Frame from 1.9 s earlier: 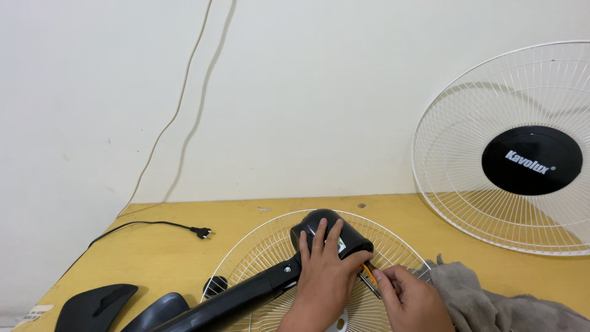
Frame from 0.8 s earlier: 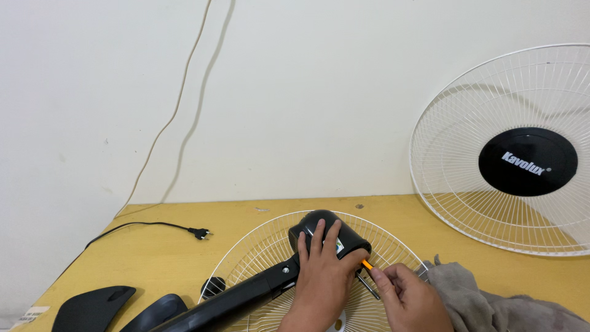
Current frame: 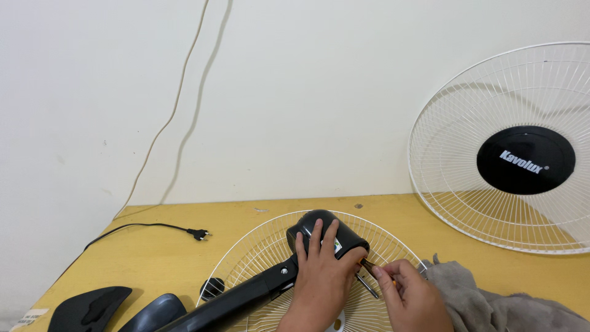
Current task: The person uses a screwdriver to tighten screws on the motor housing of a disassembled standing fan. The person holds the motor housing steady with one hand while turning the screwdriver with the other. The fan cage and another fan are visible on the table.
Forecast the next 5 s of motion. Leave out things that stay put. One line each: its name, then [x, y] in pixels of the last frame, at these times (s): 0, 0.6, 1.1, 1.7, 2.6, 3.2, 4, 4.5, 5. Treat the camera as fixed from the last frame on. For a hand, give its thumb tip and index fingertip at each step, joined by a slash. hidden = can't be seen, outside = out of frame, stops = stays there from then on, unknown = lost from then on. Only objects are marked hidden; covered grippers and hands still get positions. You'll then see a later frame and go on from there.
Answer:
right hand: [375, 271]/[384, 275] [372, 277]/[381, 278] [372, 274]/[381, 276] [371, 280]/[385, 269] [375, 276]/[385, 288] [377, 277]/[386, 286] [374, 278]/[385, 274] [372, 277]/[385, 282] [373, 280]/[381, 279]

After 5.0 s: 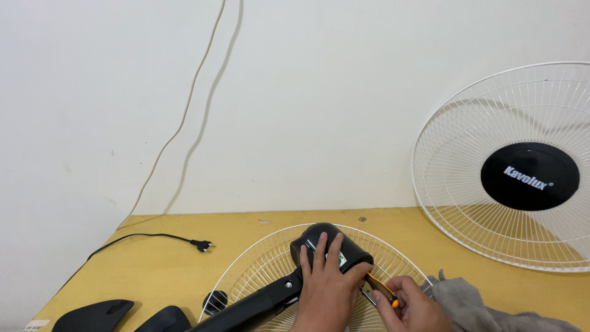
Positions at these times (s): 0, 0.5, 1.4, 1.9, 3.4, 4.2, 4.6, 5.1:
left hand: [360, 281]/[368, 267] [361, 280]/[368, 266] [361, 283]/[368, 265] [359, 277]/[367, 263] [353, 276]/[363, 261] [355, 274]/[361, 262] [353, 269]/[348, 241] [352, 268]/[346, 243]
right hand: [376, 293]/[384, 292] [378, 293]/[387, 292] [374, 293]/[385, 293] [376, 290]/[385, 292] [371, 290]/[388, 291] [366, 291]/[379, 284] [369, 290]/[377, 281] [372, 285]/[376, 278]

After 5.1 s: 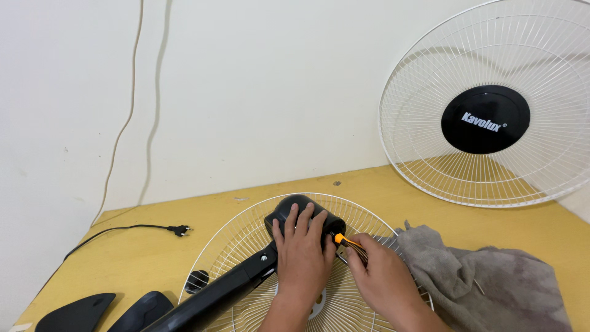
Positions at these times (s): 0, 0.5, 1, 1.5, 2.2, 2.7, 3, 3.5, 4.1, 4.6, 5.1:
orange and black screwdriver: [351, 245] [333, 234] [413, 255] [498, 277] [484, 233] [353, 220] [351, 245] [348, 244] [351, 245] [356, 249] [360, 251]
right hand: [348, 250]/[352, 243] [328, 237]/[336, 236] [333, 233]/[341, 236] [482, 279]/[487, 274] [459, 224]/[465, 242] [348, 228]/[352, 223] [346, 248]/[352, 238] [343, 248]/[347, 241] [341, 250]/[352, 233] [352, 255]/[363, 242] [355, 261]/[367, 262]

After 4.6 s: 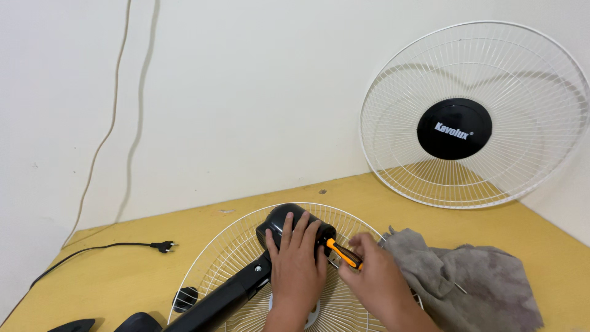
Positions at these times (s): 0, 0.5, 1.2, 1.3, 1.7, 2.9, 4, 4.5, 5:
orange and black screwdriver: [345, 254] [348, 256] [350, 260] [350, 259] [353, 260] [351, 249] [348, 242] [347, 243] [345, 238]
left hand: [320, 248]/[316, 221] [323, 250]/[320, 226] [324, 255]/[325, 227] [326, 254]/[328, 229] [333, 254]/[336, 240] [331, 247]/[335, 232] [338, 249]/[339, 235] [342, 250]/[340, 237] [344, 252]/[344, 236]
right hand: [341, 260]/[351, 247] [344, 266]/[354, 267] [346, 269]/[357, 256] [347, 268]/[358, 264] [350, 267]/[360, 262] [346, 259]/[360, 256] [350, 249]/[357, 256] stops

